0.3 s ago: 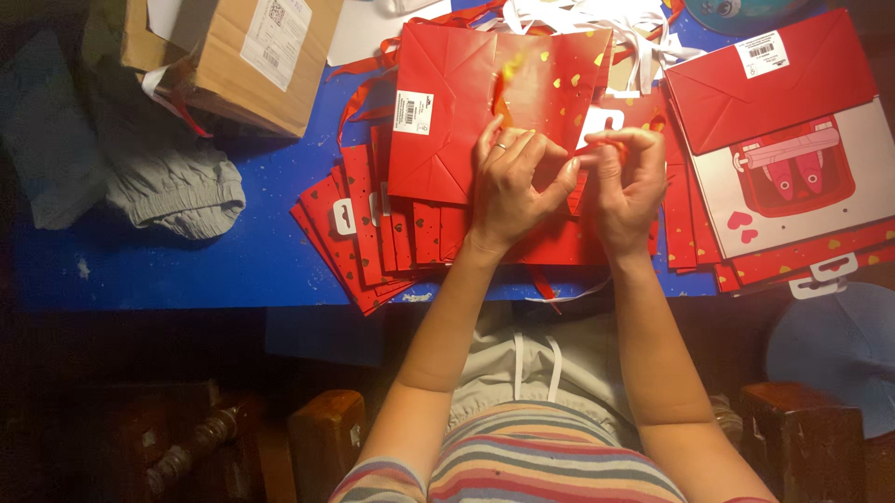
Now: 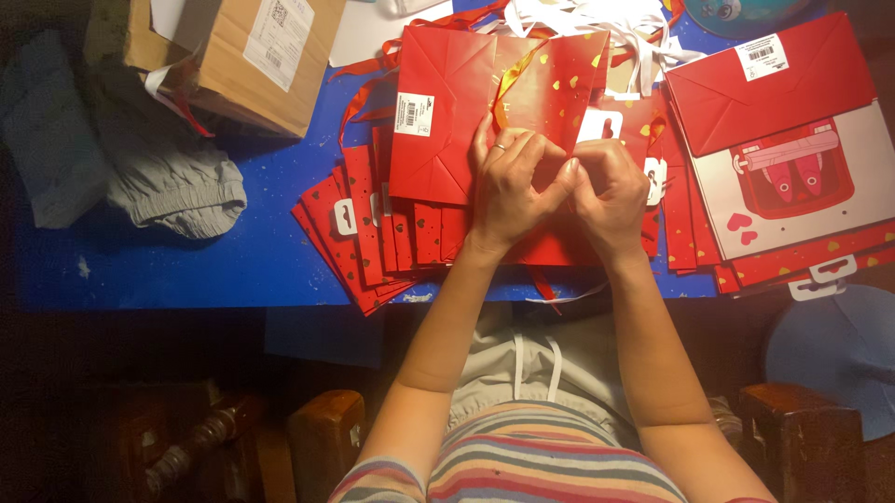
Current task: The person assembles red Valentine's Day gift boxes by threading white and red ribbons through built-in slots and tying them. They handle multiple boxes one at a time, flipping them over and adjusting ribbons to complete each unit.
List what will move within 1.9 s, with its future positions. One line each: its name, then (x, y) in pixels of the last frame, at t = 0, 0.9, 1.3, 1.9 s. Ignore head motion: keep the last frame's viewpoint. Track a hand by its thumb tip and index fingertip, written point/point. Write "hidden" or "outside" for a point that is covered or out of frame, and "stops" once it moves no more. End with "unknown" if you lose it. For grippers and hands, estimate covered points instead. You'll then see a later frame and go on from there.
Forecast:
right hand: (572, 161)/(578, 151) (597, 152)/(599, 150) (576, 160)/(583, 153) (581, 159)/(588, 148)

